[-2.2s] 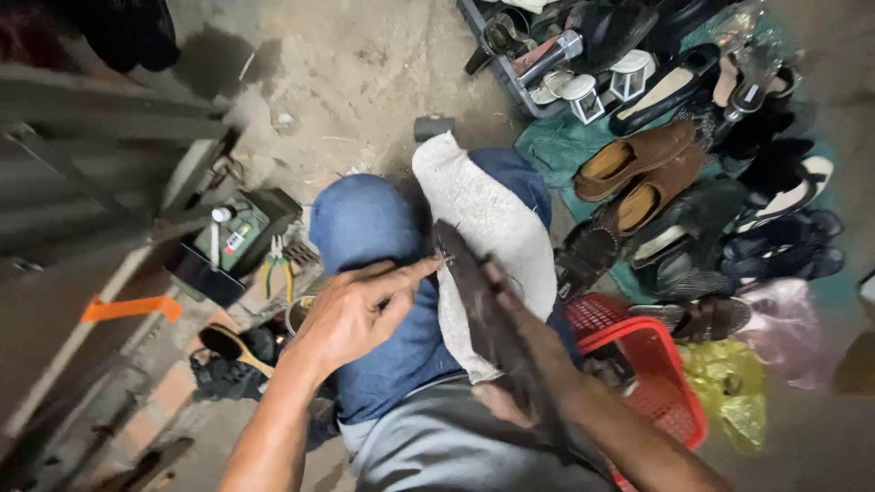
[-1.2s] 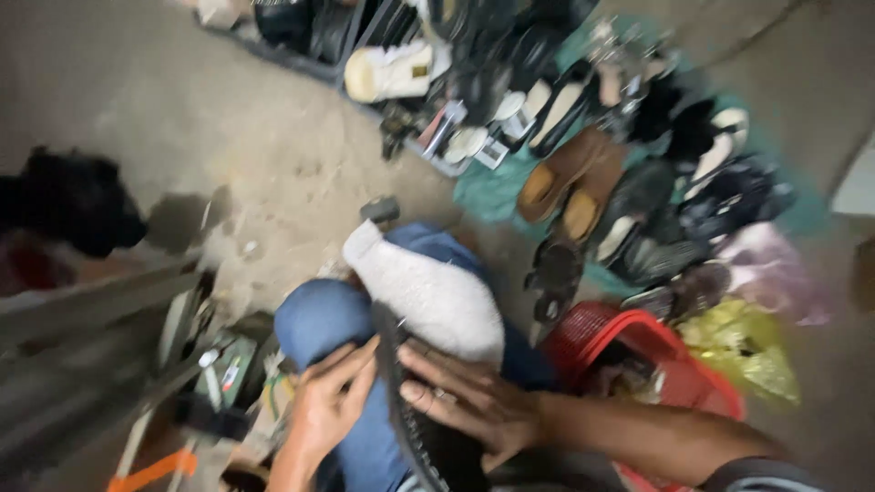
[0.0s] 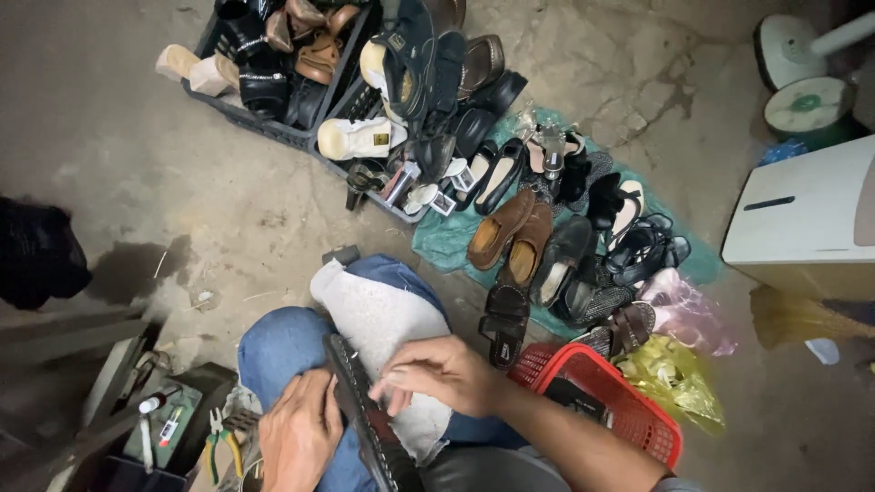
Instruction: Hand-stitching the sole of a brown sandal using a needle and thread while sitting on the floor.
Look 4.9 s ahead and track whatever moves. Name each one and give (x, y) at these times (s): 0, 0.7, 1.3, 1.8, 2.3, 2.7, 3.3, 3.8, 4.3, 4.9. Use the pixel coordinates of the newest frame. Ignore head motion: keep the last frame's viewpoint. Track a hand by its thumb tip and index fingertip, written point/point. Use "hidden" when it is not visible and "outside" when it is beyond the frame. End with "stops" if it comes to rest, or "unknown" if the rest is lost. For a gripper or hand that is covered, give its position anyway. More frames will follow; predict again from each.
dark brown Nike sandal: (372, 421) (366, 409) (373, 401) (385, 417) (397, 405) (361, 405) (386, 406) (379, 407) (380, 403) (391, 404)
stitching awl: (342, 366) hidden hidden hidden (282, 427) (273, 420) (278, 405) (296, 414) (305, 451) (345, 397)
thin dark thread: (396, 376) hidden hidden hidden (324, 384) (318, 369) (319, 376) hidden hidden (458, 379)
left hand: (332, 383)/(330, 390) (328, 374)/(325, 380) (344, 376)/(324, 377) (325, 400)/(278, 418) (302, 416)/(285, 450) (289, 391)/(291, 431) (290, 401)/(302, 401) (319, 394)/(327, 405) (329, 425)/(325, 443) (339, 400)/(342, 375)
right hand: (389, 377)/(376, 389) (379, 359)/(345, 335) (369, 366)/(324, 351) (368, 369)/(327, 350) (430, 384)/(406, 381) (435, 378)/(420, 388) (327, 360)/(325, 359) (343, 389)/(321, 324) (362, 368)/(358, 326) (490, 385)/(503, 402)

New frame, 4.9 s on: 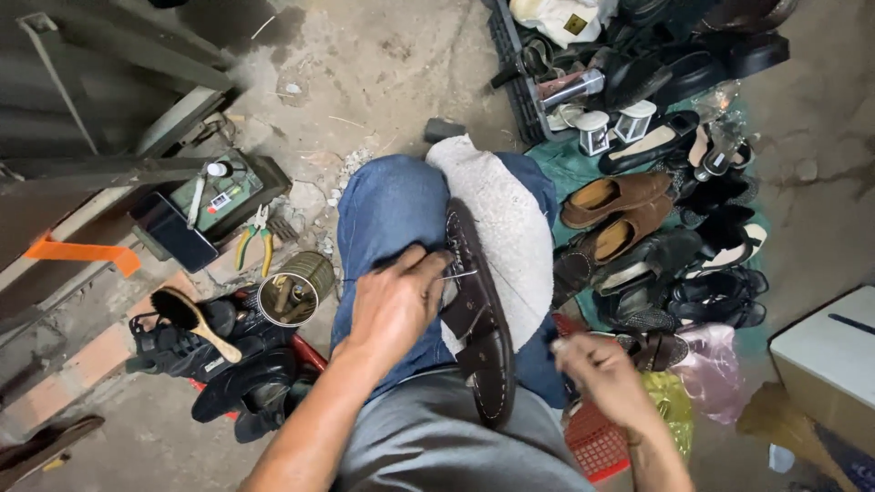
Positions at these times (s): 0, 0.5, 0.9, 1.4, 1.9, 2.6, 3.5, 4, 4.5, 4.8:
dark brown Nike sandal: (480, 312) (480, 312) (483, 311) (475, 315) (480, 315) (485, 311) (531, 293) stops
stitching awl: (440, 279) (447, 262) (296, 345) (145, 431) (245, 340) (447, 288) (470, 269) (462, 272) (460, 276) (449, 278)
thin dark thread: (526, 317) (511, 283) (391, 285) (390, 269) (392, 286) (514, 289) (378, 284) stops
left hand: (433, 278)/(447, 257) (442, 267)/(447, 258) (326, 344)/(327, 329) (157, 410)/(176, 422) (256, 344)/(248, 338) (441, 284)/(457, 258) (477, 299)/(486, 260) (453, 306)/(466, 279) (467, 292)/(466, 274) (464, 283)/(462, 280)
right hand: (565, 344)/(565, 364) (539, 284)/(540, 266) (498, 272)/(502, 266) (504, 279)/(510, 274) (537, 342)/(525, 332) (560, 293)/(558, 311) (597, 329)/(587, 312) (602, 328)/(596, 321) stops

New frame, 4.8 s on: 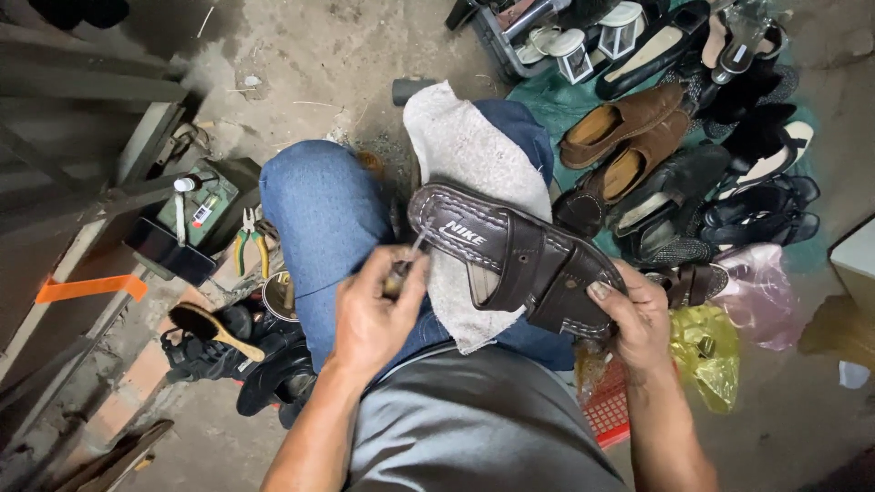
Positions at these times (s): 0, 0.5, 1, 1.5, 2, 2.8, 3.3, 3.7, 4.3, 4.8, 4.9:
dark brown Nike sandal: (520, 264) (521, 265) (520, 266) (520, 264) (521, 264) (444, 311) (437, 307) (423, 309) (418, 326) (416, 333) (421, 325)
stitching awl: (405, 265) (378, 252) (441, 247) (447, 245) (450, 244) (402, 238) (391, 233) (390, 235) (387, 247) (381, 251) (386, 245)
thin dark thread: (320, 288) (320, 288) (320, 288) (320, 288) (320, 288) (320, 288) (320, 288) (320, 288) (395, 261) (454, 240) (450, 238)
left hand: (422, 267)/(418, 265) (398, 254)/(384, 239) (438, 282)/(451, 258) (441, 278)/(456, 252) (439, 276)/(457, 252) (373, 264)/(403, 237) (386, 246)/(408, 227) (387, 248)/(397, 235) (383, 258)/(395, 248) (375, 258)/(401, 259) (386, 250)/(393, 258)
right hand: (592, 287)/(585, 280) (597, 289)/(591, 281) (596, 291)/(590, 279) (595, 291)/(589, 281) (591, 300)/(585, 283) (417, 386)/(452, 270) (468, 401)/(438, 262) (442, 389)/(422, 281) (472, 243)/(465, 220) (463, 256)/(462, 263) (485, 285)/(477, 291)

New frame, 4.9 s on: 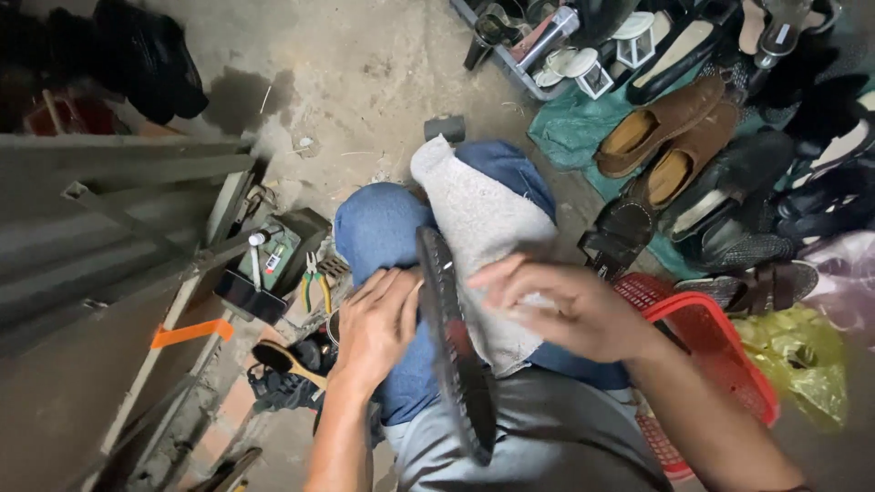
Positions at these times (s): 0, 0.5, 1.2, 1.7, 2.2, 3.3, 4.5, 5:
dark brown Nike sandal: (455, 348) (469, 334) (475, 323) (472, 314) (477, 319) (512, 299) (498, 306) (504, 305)
stitching awl: (417, 277) (430, 271) (424, 273) (370, 330) (372, 314) (435, 255) (431, 275) (422, 284)
thin dark thread: (479, 265) (461, 261) (434, 267) (408, 294) (411, 280) hidden (432, 275) (428, 278)
left hand: (417, 282)/(425, 288) (437, 272)/(431, 285) (445, 284)/(415, 290) (396, 324)/(364, 348) (394, 291)/(396, 327) (431, 266)/(438, 244) (438, 272)/(421, 272) (446, 276)/(436, 264)
right hand: (506, 307)/(500, 314) (469, 267)/(459, 252) (495, 265)/(428, 249) (495, 292)/(466, 252) (580, 394)/(555, 371) (567, 342)/(544, 333) (535, 353)/(513, 328) (540, 352)/(531, 350)

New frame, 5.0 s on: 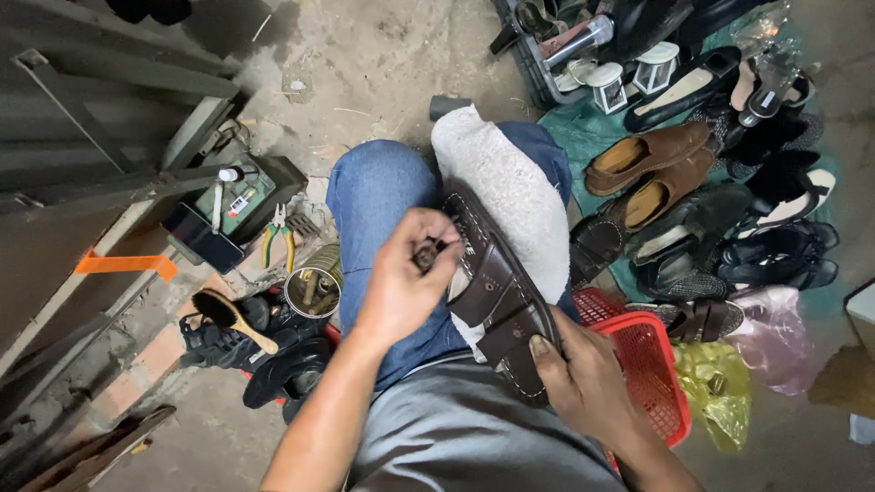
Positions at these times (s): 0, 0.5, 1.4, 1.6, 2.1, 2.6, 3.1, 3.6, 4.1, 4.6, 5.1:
dark brown Nike sandal: (502, 290) (497, 285) (492, 289) (493, 290) (493, 290) (501, 291) (537, 280) (553, 273) (552, 274) (552, 274) (559, 279)
stitching awl: (428, 253) (194, 346) (216, 394) (274, 319) (442, 274) (454, 285) (478, 287) (434, 251) (491, 244) (493, 243) (487, 239)
thin dark thread: (454, 243) (405, 257) (405, 263) (392, 272) (446, 277) (350, 284) (362, 284) stops
left hand: (454, 249)/(447, 235) (217, 335)/(216, 325) (233, 382)/(206, 378) (287, 309)/(273, 287) (434, 281)/(444, 258) (449, 287)/(461, 248) (481, 284)/(486, 247) (428, 277)/(437, 245) (472, 281)/(493, 253) stops
right hand: (536, 340)/(523, 337) (526, 350)/(518, 307) (524, 357)/(508, 320) (598, 301)/(592, 314) (612, 340)/(578, 304) (535, 419)/(542, 342) (591, 343)/(583, 344) (627, 305)/(621, 315) (626, 306)/(621, 312) (627, 308)/(624, 314) (571, 333)/(578, 303)

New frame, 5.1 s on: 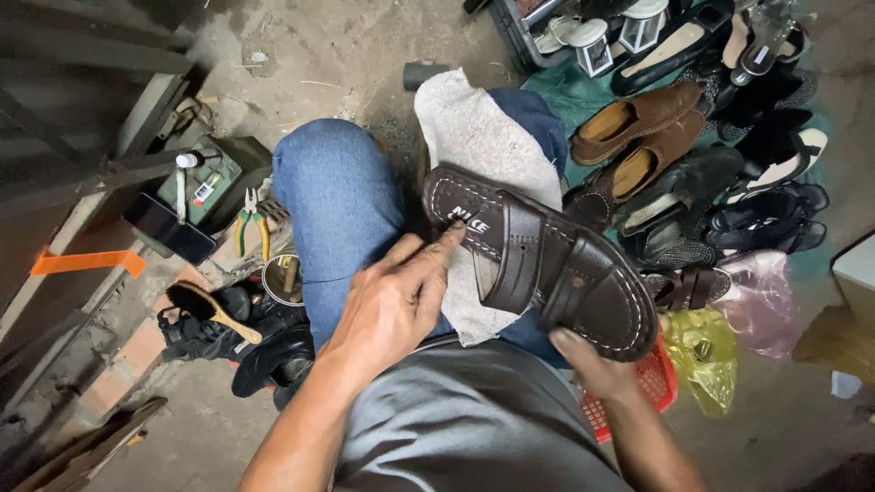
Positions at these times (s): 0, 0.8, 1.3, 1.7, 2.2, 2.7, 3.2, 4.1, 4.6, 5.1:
dark brown Nike sandal: (540, 262) (550, 258) (463, 302) (457, 297) (453, 335) (436, 415) (417, 418) (393, 298) (403, 257) (407, 260)
stitching awl: (459, 224) (459, 224) (392, 249) (385, 245) (397, 274) (386, 356) hidden hidden hidden (375, 199)
thin dark thread: (325, 280) (325, 280) (325, 280) (325, 280) (325, 280) (325, 280) (325, 280) (325, 280) (325, 280) (487, 149)
left hand: (441, 267)/(469, 237) (437, 265)/(467, 234) (394, 252)/(419, 231) (399, 244)/(422, 223) (410, 281)/(421, 257) (389, 367)/(403, 356) (373, 366)/(384, 369) (349, 259)/(363, 251) (362, 205)/(373, 202) (375, 210)/(388, 210)
right hand: (553, 319)/(560, 288) (577, 311)/(594, 279) (469, 370)/(475, 278) (478, 367)/(476, 265) (474, 430)/(470, 337) outside/(429, 464) outside/(376, 491) (410, 374)/(374, 314) (585, 160)/(617, 149) (436, 224)/(441, 221)

